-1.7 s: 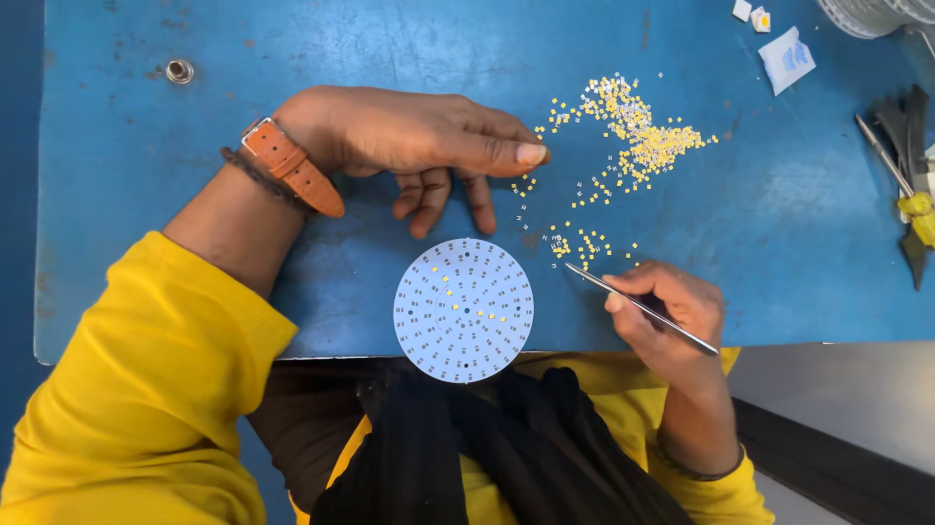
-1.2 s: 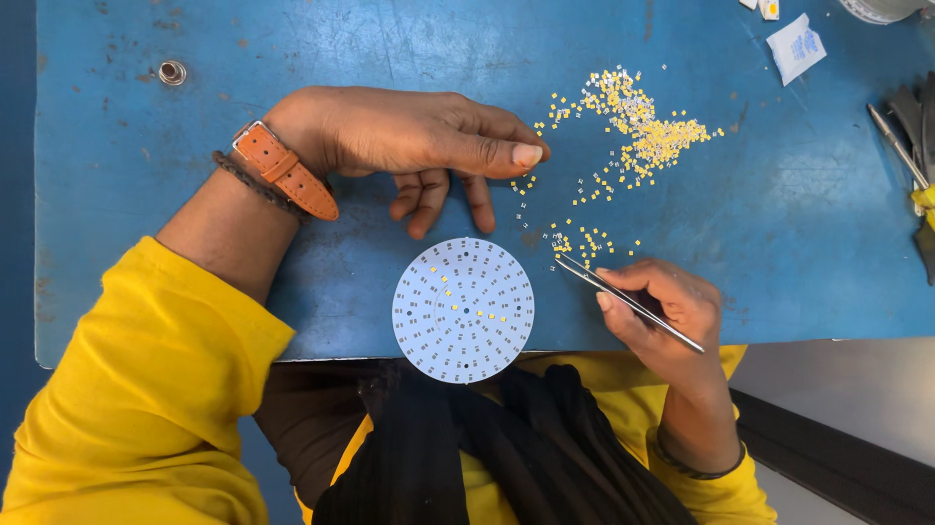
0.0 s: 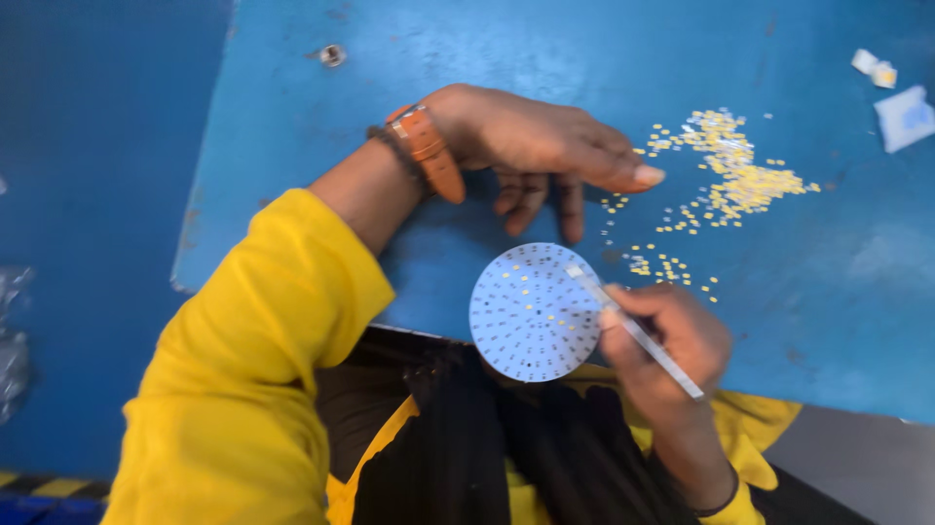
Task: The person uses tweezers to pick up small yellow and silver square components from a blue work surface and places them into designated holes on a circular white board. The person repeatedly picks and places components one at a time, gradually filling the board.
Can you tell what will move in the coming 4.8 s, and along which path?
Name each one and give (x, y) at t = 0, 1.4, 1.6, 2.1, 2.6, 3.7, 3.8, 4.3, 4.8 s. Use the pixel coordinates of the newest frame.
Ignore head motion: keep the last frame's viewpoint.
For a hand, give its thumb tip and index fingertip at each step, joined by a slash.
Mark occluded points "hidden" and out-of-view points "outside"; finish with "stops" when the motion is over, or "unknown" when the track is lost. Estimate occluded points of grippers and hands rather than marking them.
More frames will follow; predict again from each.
metal tweezers: (637, 332) (627, 349) (607, 335) (606, 336) (696, 317) (687, 315) (687, 313) (631, 332) (591, 335)
left hand: (656, 179)/(623, 197) (651, 177)/(628, 186) (660, 177)/(628, 182) (660, 178)/(626, 181) (635, 189)/(627, 181) (647, 187)/(636, 183) (644, 187)/(633, 183) (659, 180)/(633, 183) (664, 180)/(625, 183)
right hand: (607, 313)/(620, 296) (594, 332)/(606, 320) (572, 334)/(581, 310) (572, 338)/(582, 314) (667, 297)/(680, 284) (662, 291)/(677, 282) (662, 289)/(677, 281) (598, 316)/(610, 302) (556, 323)/(568, 305)

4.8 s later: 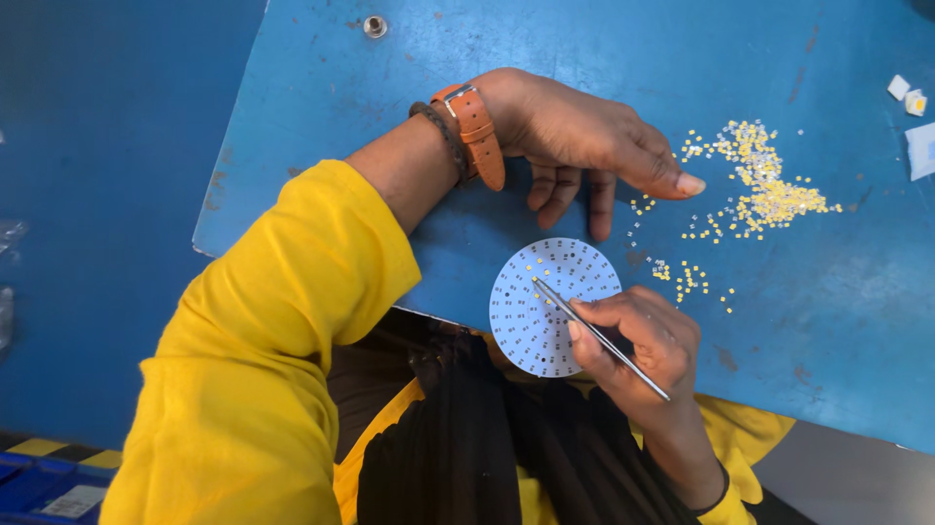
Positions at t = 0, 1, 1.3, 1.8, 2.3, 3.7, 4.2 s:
metal tweezers: (602, 340) (674, 289) (675, 290) (610, 327) (695, 381) (710, 354) (678, 341)
left hand: (696, 190)/(649, 190) (681, 202)/(680, 130) (681, 204)/(681, 109) (697, 194)/(689, 117) (686, 195)/(684, 127) (670, 202)/(673, 154) (669, 204)/(673, 159)
right hand: (567, 324)/(580, 308) (649, 269)/(666, 254) (650, 269)/(664, 254) (581, 311)/(594, 300) (666, 355)/(671, 348) (688, 331)/(692, 317) (646, 327)/(663, 308)

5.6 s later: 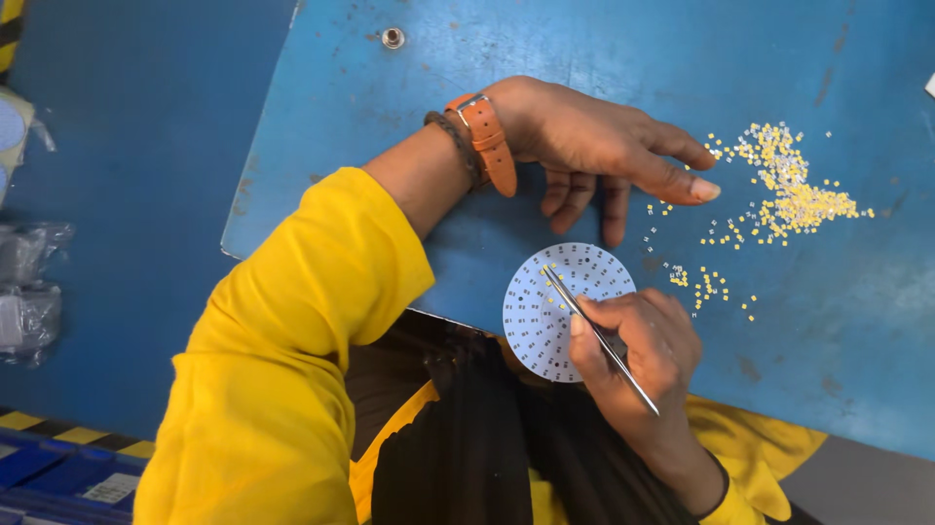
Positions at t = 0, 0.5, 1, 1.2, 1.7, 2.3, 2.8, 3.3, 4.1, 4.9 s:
metal tweezers: (600, 340) (599, 332) (698, 295) (694, 294) (688, 296) (615, 337) (615, 327) (673, 287) (668, 295) (596, 335)
left hand: (714, 197)/(693, 158) (705, 197)/(691, 162) (687, 208)/(685, 168) (688, 206)/(684, 170) (688, 206)/(684, 170) (702, 198)/(693, 164) (703, 200)/(694, 161) (691, 206)/(686, 163) (676, 213)/(674, 169) (698, 199)/(692, 163)
right hand: (573, 319)/(590, 312) (570, 316)/(588, 303) (674, 267)/(691, 260) (671, 267)/(690, 260) (662, 272)/(682, 262) (589, 312)/(605, 301) (587, 306)/(605, 293) (647, 263)/(671, 253) (642, 267)/(662, 257) (574, 310)/(591, 303)

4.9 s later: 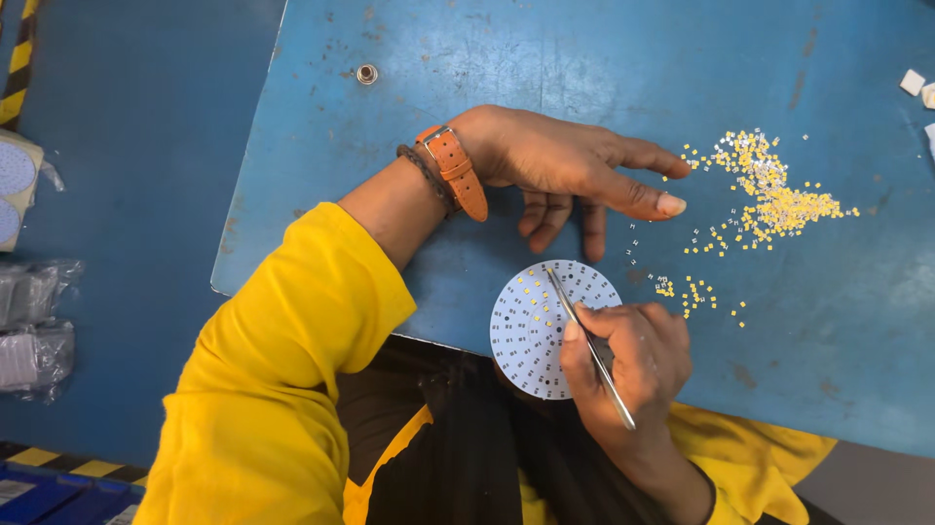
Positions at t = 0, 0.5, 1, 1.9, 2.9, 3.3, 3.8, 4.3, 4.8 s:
metal tweezers: (590, 347) (639, 342) (668, 296) (608, 348) (706, 317) (686, 295) (686, 300) (686, 297) (594, 344)
left hand: (676, 209)/(675, 170) (666, 216)/(672, 172) (647, 222)/(658, 173) (677, 202)/(675, 160) (652, 225)/(658, 177) (653, 229)/(661, 179) (648, 229)/(662, 181) (652, 230)/(660, 181) (688, 210)/(683, 164)
right hand: (567, 323)/(583, 315) (609, 309)/(629, 301) (643, 274)/(667, 268) (574, 344)/(583, 321) (675, 283)/(688, 274) (655, 270)/(675, 257) (652, 273)/(667, 260) (650, 272)/(666, 259) (559, 340)/(570, 316)

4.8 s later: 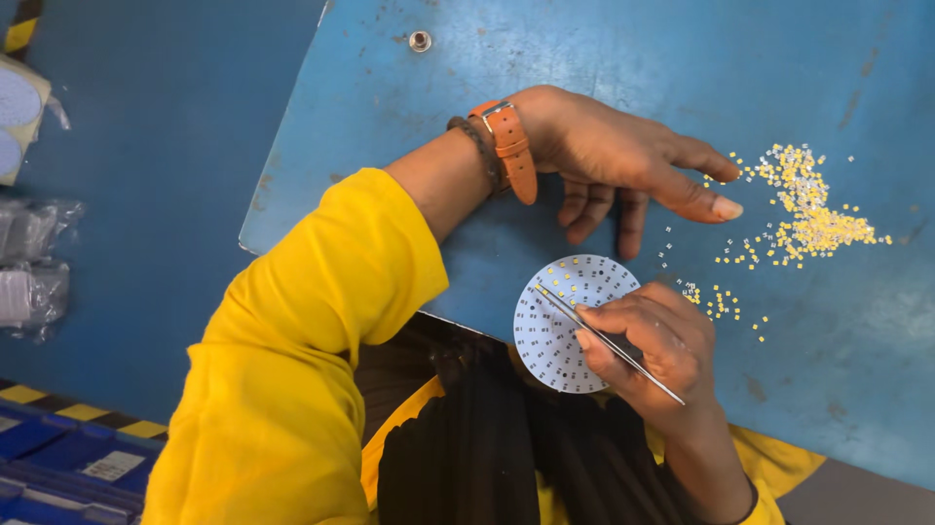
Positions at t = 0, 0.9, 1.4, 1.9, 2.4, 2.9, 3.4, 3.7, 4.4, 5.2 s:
metal tweezers: (611, 343) (746, 304) (720, 294) (724, 291) (726, 296) (725, 291) (635, 345) (620, 343) (771, 291) (732, 285)
left hand: (735, 216)/(722, 171) (703, 231)/(698, 184) (692, 240)/(696, 189) (687, 239)/(692, 189) (688, 241)/(693, 190) (687, 239)/(690, 190) (729, 222)/(719, 178) (736, 224)/(721, 175) (702, 233)/(701, 184) (687, 244)/(689, 191)
right hand: (575, 335)/(590, 312) (717, 278)/(733, 269) (690, 275)/(711, 259) (697, 267)/(716, 256) (700, 269)/(716, 261) (701, 268)/(716, 259) (598, 339)/(608, 315) (583, 337)/(594, 313) (743, 260)/(759, 250) (704, 272)/(720, 256)

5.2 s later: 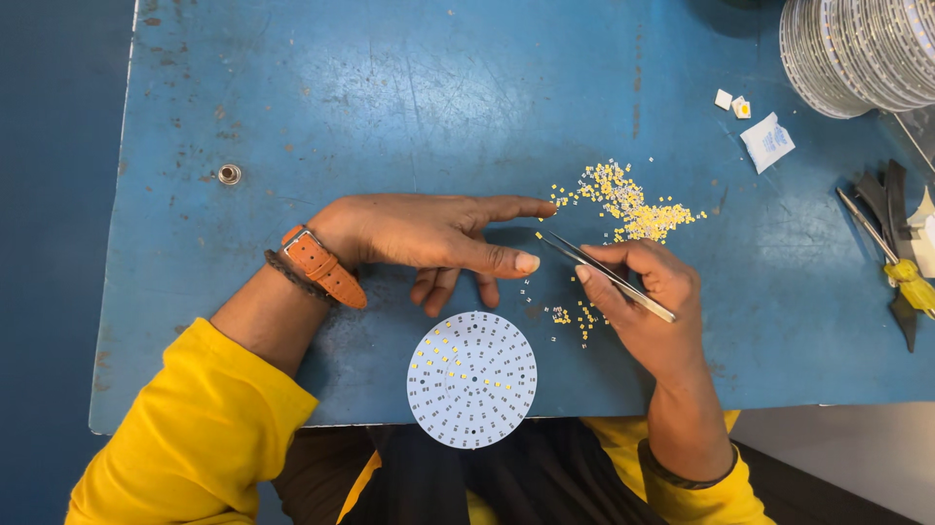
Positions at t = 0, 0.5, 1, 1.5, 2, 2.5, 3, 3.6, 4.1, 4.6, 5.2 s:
metal tweezers: (608, 276) (602, 279) (543, 367) (535, 372) (680, 368) (626, 367) (579, 370) (538, 362) (531, 368) (661, 378) (621, 360)
left hand: (535, 268)/(544, 207) (534, 267)/(543, 208) (557, 243)/(558, 188) (553, 247)/(556, 191) (522, 270)/(546, 203) (512, 267)/(534, 200) (550, 241)/(555, 188) (583, 250)/(583, 207) (581, 258)/(577, 208) (549, 286)/(562, 225) (524, 296)/(546, 231)
right hand: (582, 271)/(590, 253) (573, 274)/(581, 253) (513, 380)/(512, 352) (501, 381)/(505, 355) (652, 347)/(659, 337) (596, 362)/(607, 342) (556, 380)/(550, 356) (506, 367)/(508, 343) (499, 376)/(502, 351) (627, 364)/(633, 349) (592, 353)/(599, 334)

